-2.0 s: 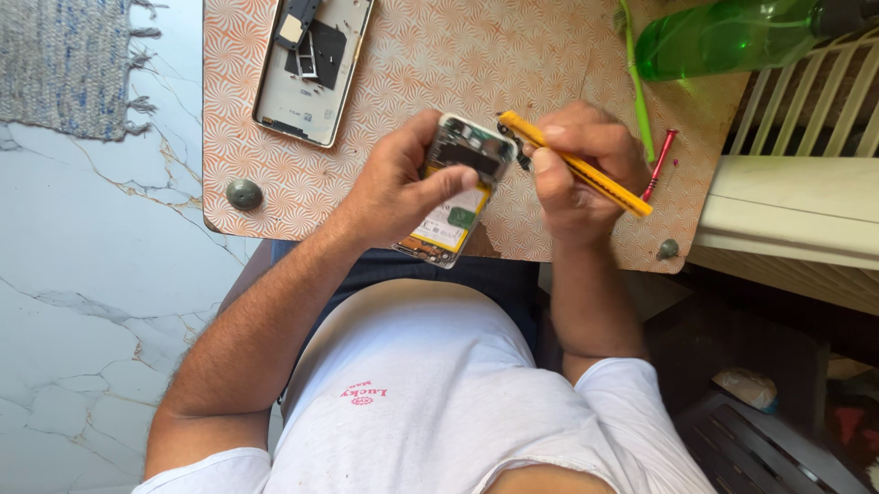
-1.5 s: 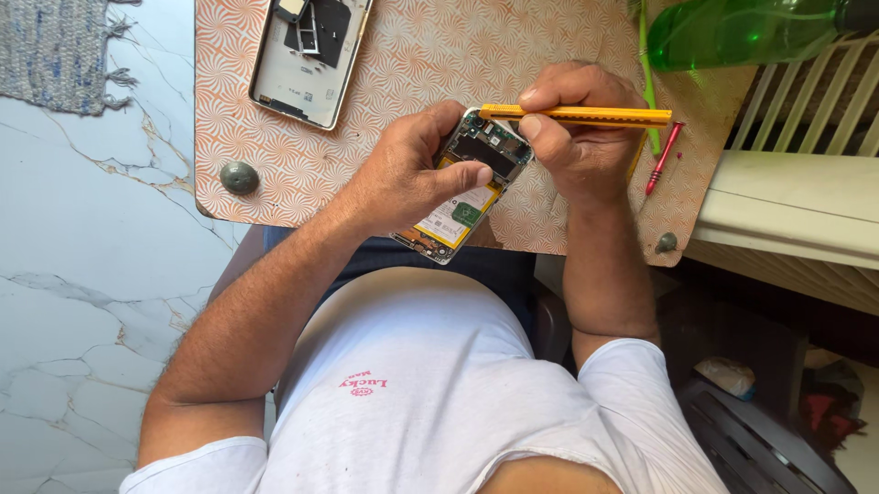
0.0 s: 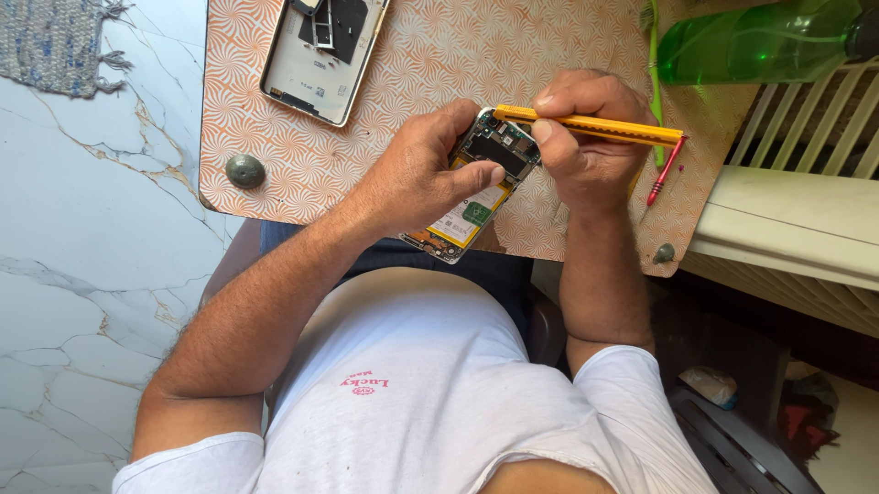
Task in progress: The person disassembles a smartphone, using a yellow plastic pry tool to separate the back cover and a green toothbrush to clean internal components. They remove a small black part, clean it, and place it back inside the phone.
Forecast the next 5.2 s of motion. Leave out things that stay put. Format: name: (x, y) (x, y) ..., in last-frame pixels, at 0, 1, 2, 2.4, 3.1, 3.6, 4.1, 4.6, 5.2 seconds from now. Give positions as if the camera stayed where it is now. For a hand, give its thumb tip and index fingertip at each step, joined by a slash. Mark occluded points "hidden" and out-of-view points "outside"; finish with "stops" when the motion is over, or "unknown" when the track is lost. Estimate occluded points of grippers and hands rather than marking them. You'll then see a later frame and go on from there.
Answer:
opened smartphone with exposed battery: (470, 187) (474, 187) (474, 187) (473, 186) (473, 186) (473, 186) (475, 187) (477, 188) (486, 204)
yellow pry tool: (588, 125) (593, 126) (588, 131) (587, 134) (585, 134) (582, 135) (588, 135) (593, 131) (616, 177)
left hand: (501, 174)/(485, 152) (501, 174)/(487, 149) (499, 173)/(488, 147) (499, 172)/(485, 145) (497, 171)/(485, 148) (499, 172)/(488, 148) (499, 170)/(485, 149) (499, 171)/(485, 147) (442, 147)/(451, 127)
right hand: (540, 123)/(553, 110) (537, 123)/(551, 113) (535, 124)/(546, 114) (534, 125)/(546, 112) (534, 124)/(545, 114) (530, 125)/(543, 115) (537, 124)/(548, 114) (547, 118)/(558, 108) (589, 151)/(583, 143)

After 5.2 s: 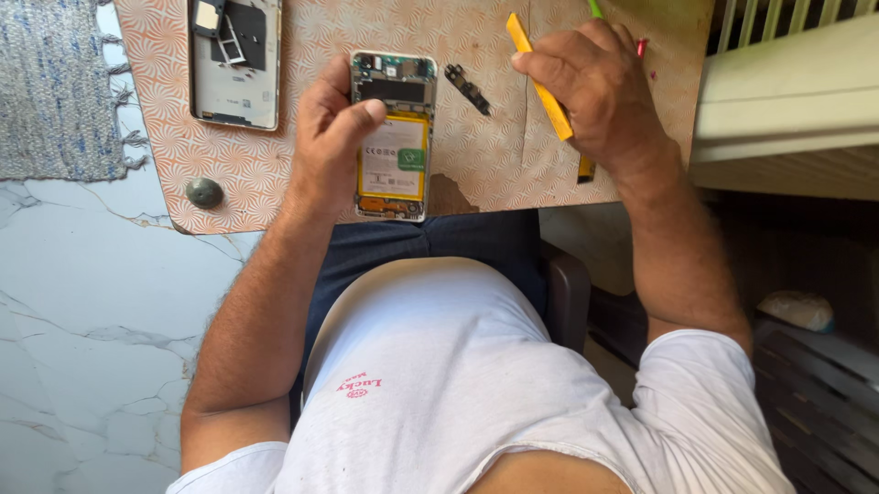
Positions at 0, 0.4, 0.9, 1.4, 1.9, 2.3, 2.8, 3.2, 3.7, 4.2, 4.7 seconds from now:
opened smartphone with exposed battery: (393, 137) (398, 136) (399, 131) (398, 126) (414, 121) (419, 122) (402, 122) stops
yellow pry tool: (540, 77) (536, 99) (525, 61) stops
small black phone part: (467, 89) (467, 89) (467, 89) (468, 90) (481, 101) (491, 96) (485, 96) (485, 90) (435, 134) (415, 104) (415, 99)
green toothbrush: (595, 8) (595, 8) (595, 8) (595, 8) (595, 8) (595, 8) (595, 8) (595, 8) (595, 8) (595, 8) outside
left hand: (380, 109)/(385, 88) (386, 110)/(385, 73) (385, 114)/(385, 77) (392, 115)/(392, 78) (405, 112)/(378, 45) (406, 120)/(380, 48) (406, 116)/(376, 36) (398, 111)/(361, 33) (442, 161)/(448, 100) (423, 125)/(422, 85) (424, 124)/(419, 86)
right hand: (540, 72)/(528, 64) (525, 91)/(511, 83) (502, 104)/(510, 91) (483, 105)/(492, 97) (509, 113)/(513, 95) (519, 110)/(528, 93) (515, 110)/(525, 92) (517, 105)/(528, 87) (475, 138)/(484, 122) (520, 103)/(540, 82) (588, 6)/outside

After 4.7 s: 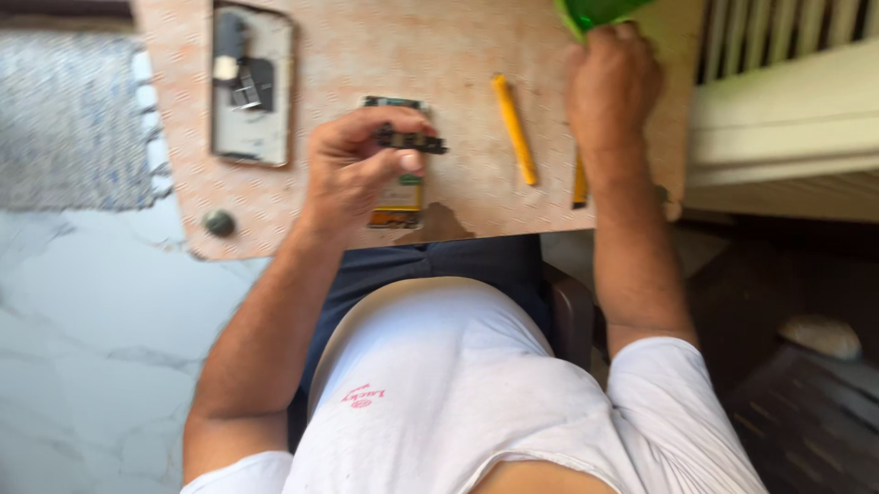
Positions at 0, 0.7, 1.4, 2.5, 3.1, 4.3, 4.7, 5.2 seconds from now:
small black phone part: (409, 140) (412, 133) (386, 120) (392, 128) (387, 123) (406, 107) (401, 103) (385, 101)
green toothbrush: (571, 23) (447, 134) (437, 136) (441, 140) (462, 141) (434, 137) (423, 149) (442, 144)
left hand: (417, 162)/(413, 128) (428, 147)/(426, 116) (399, 136)/(394, 104) (408, 145)/(403, 111) (397, 144)/(391, 110) (413, 116)/(423, 83) (411, 113)/(416, 78) (400, 121)/(398, 82)
right hand: (577, 48)/(590, 33) (479, 150)/(475, 129) (469, 147)/(467, 124) (471, 153)/(469, 132) (490, 143)/(487, 125) (475, 134)/(471, 109) (468, 140)/(465, 113) (481, 136)/(479, 113)

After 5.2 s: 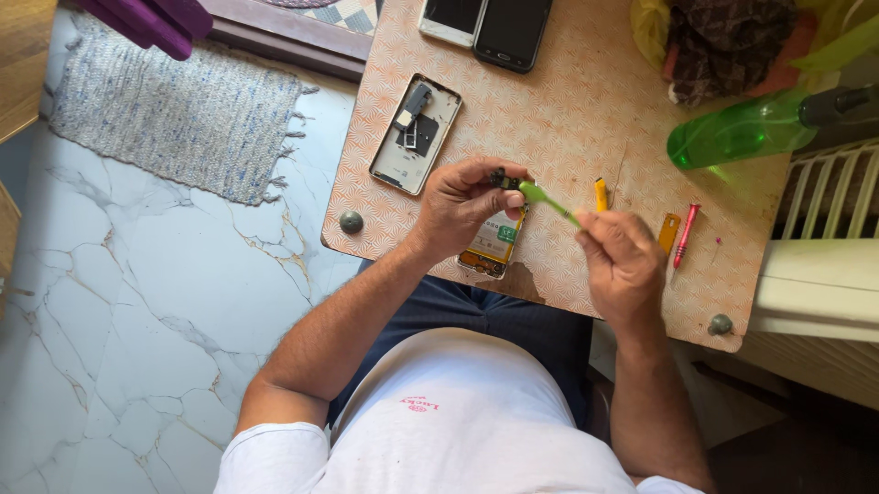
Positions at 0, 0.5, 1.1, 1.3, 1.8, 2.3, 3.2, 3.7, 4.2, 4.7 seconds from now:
small black phone part: (512, 181) (510, 192) (521, 211) (531, 209) (517, 200) (523, 203) (522, 209) (515, 211) (511, 209) (502, 197)
green toothbrush: (571, 217) (563, 213) (564, 230) (562, 239) (612, 225) (561, 225) (555, 231) (581, 230) (567, 227) (582, 218)
left hand: (518, 199)/(526, 171) (511, 211)/(517, 185) (520, 220)/(523, 203) (524, 225)/(529, 201) (511, 216)/(515, 192) (514, 220)/(520, 195) (515, 218)/(523, 201) (507, 222)/(515, 198) (506, 221)/(514, 197) (496, 209)/(500, 187)
right hand: (576, 230)/(582, 211) (562, 229)/(567, 210) (549, 239)/(562, 224) (543, 226)/(555, 223) (581, 231)/(586, 212) (554, 235)/(564, 209) (552, 246)/(559, 215) (585, 240)/(601, 230) (560, 238)/(569, 224) (592, 235)/(597, 226)

